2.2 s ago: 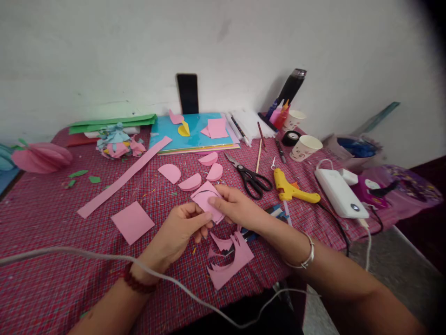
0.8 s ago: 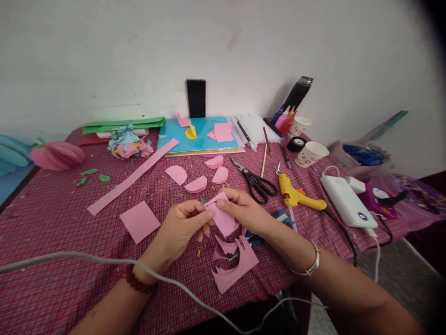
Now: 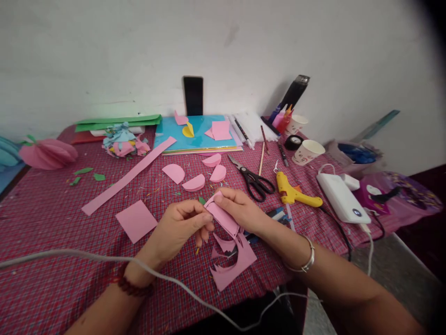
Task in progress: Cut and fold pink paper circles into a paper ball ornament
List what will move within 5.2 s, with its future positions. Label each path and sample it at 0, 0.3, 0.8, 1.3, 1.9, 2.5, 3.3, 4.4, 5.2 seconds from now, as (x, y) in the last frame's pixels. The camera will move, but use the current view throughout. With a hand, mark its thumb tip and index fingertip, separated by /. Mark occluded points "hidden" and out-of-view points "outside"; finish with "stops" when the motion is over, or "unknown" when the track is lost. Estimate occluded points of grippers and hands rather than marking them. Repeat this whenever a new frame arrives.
black-handled scissors: (252, 178) (252, 178) (252, 178) (252, 178) (252, 178) (249, 178) (282, 304) (275, 286) (272, 286)
pink paper semicircle template: (222, 220) (223, 221) (221, 219) (201, 196) (199, 197) (167, 211) (185, 239) (204, 230) (201, 225)
folded pink paper piece: (224, 214) (226, 215) (223, 216) (201, 189) (201, 192) (166, 203) (183, 232) (199, 222) (196, 218)
left hand: (213, 214)/(208, 224) (213, 209)/(209, 223) (215, 214)/(210, 226) (200, 200)/(201, 210) (212, 201)/(207, 205) (179, 210)/(176, 213) (204, 234)/(182, 229) (221, 224)/(203, 219) (219, 223)/(200, 215)
right hand: (213, 197)/(218, 210) (212, 199)/(217, 210) (214, 200)/(220, 211) (220, 189)/(213, 220) (205, 208)/(214, 220) (252, 190)/(250, 178) outside/(238, 250) (280, 324)/(242, 252) (279, 323)/(241, 253)

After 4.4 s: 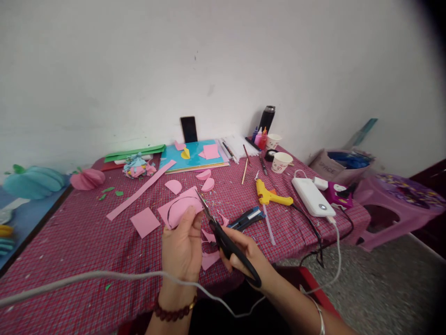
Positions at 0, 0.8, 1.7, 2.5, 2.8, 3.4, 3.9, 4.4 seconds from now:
pink paper semicircle template: (183, 208) (183, 208) (185, 208) (181, 207) (181, 206) (184, 209) (186, 212) (203, 224)
folded pink paper piece: (180, 204) (180, 204) (182, 204) (179, 204) (180, 203) (184, 205) (187, 209) (203, 221)
left hand: (193, 205)/(183, 203) (194, 207)/(182, 203) (196, 207)/(186, 207) (193, 207)/(185, 205) (193, 207)/(186, 208) (196, 211)/(190, 208) (199, 215)/(195, 214) (215, 226)/(211, 227)
right hand: (228, 263)/(214, 231) (228, 262)/(213, 231) (229, 257)/(217, 231) (229, 260)/(218, 233) (231, 260)/(220, 232) (235, 261)/(222, 234) (243, 261)/(223, 236) (242, 258)/(224, 232)

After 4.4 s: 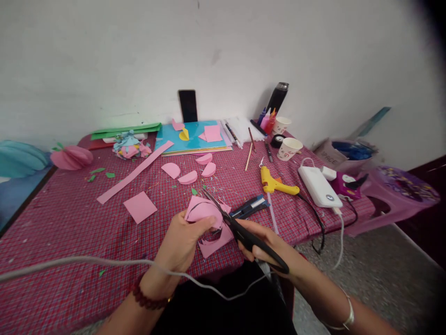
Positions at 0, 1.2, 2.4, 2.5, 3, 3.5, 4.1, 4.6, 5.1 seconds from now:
black-handled scissors: (240, 232) (243, 235) (246, 239) (246, 239) (247, 243) (247, 244) (248, 246) (251, 244) (254, 246)
pink paper semicircle template: (205, 213) (203, 215) (203, 221) (203, 221) (213, 232) (218, 237) (217, 240) stops
folded pink paper piece: (206, 209) (203, 212) (203, 217) (203, 218) (213, 229) (218, 234) (216, 237) stops
left hand: (219, 217)/(214, 216) (217, 224)/(214, 222) (211, 232)/(208, 232) (213, 233)/(210, 233) (219, 243)/(220, 240) (224, 250)/(224, 248) (221, 253)/(223, 254) (217, 252)/(222, 254) (213, 256)/(219, 255)
right hand: (251, 253)/(228, 222) (257, 260)/(232, 228) (259, 265)/(236, 236) (261, 268)/(235, 235) (261, 272)/(232, 231) (265, 277)/(234, 234) (262, 276)/(237, 237) (263, 276)/(237, 238) (268, 274)/(236, 239)

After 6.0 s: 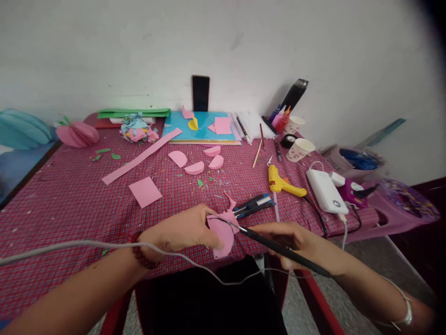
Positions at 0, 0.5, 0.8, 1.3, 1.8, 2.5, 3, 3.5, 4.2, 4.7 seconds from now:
black-handled scissors: (265, 242) (260, 244) (262, 243) (263, 243) (265, 242) (264, 240) (265, 241) (263, 240) (254, 204) (240, 188)
pink paper semicircle template: (223, 235) (227, 243) (225, 241) (222, 240) (221, 240) (219, 240) (219, 241) (217, 244) (202, 208) (185, 187)
folded pink paper piece: (223, 233) (227, 240) (225, 239) (222, 237) (221, 238) (219, 238) (218, 239) (217, 241) (202, 209) (185, 187)
left hand: (221, 249)/(226, 248) (224, 254)/(227, 251) (225, 253)/(227, 253) (221, 251)/(227, 250) (217, 252)/(226, 251) (215, 251)/(232, 245) (210, 251)/(236, 240) (207, 252)/(230, 246) (202, 208)/(208, 210) (193, 193)/(191, 194)
right hand: (277, 271)/(245, 231) (278, 277)/(242, 232) (276, 276)/(242, 233) (275, 272)/(243, 231) (273, 270)/(243, 231) (274, 266)/(244, 232) (273, 264)/(244, 233) (271, 265)/(244, 233) (258, 218)/(247, 196) (252, 193)/(241, 183)

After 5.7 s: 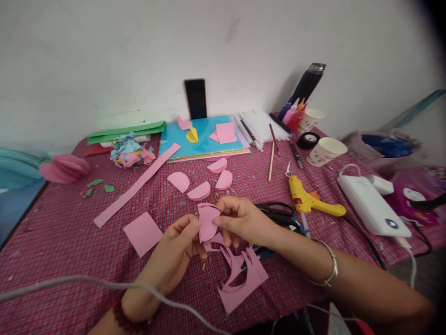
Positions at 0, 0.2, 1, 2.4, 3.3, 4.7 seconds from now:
pink paper semicircle template: (209, 222) (210, 227) (215, 234) (225, 207) (216, 220) (219, 222)
folded pink paper piece: (206, 217) (206, 220) (204, 218) (180, 207) stops
pink paper square: (143, 233) (143, 233) (143, 233) (154, 227) (212, 207) (216, 211)
left hand: (203, 219)/(203, 230) (201, 221)/(205, 236) (212, 231)/(214, 231) (151, 228)/(142, 232) (209, 222)/(210, 229) (214, 221)/(211, 231)
right hand: (208, 221)/(217, 221) (211, 228)/(218, 225) (213, 238)/(210, 238) (225, 210)/(230, 211) (218, 221)/(232, 222) (220, 221)/(233, 220)

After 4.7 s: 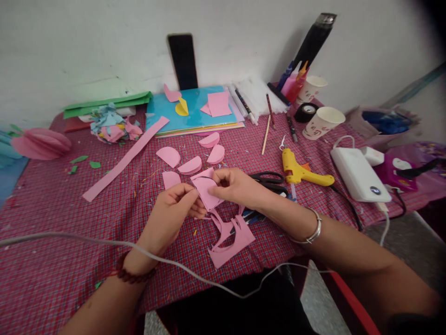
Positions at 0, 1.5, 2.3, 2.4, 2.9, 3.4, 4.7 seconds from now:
pink paper semicircle template: (208, 192) (206, 195) (194, 178) (194, 178) (189, 177) (192, 181) (195, 177)
pink paper square: (205, 181) (203, 184) (196, 165) (197, 165) (191, 165) (192, 170) (196, 166)
left hand: (203, 191)/(200, 200) (204, 195)/(198, 206) (192, 183)/(188, 195) (191, 183)/(189, 197) (189, 186)/(188, 198) (180, 185)/(188, 200) (181, 182)/(188, 201)
right hand: (209, 191)/(222, 189) (211, 193)/(222, 192) (203, 195)/(202, 199) (203, 196)/(204, 200) (200, 190)/(212, 201) (200, 195)/(215, 201) (204, 189)/(215, 198)

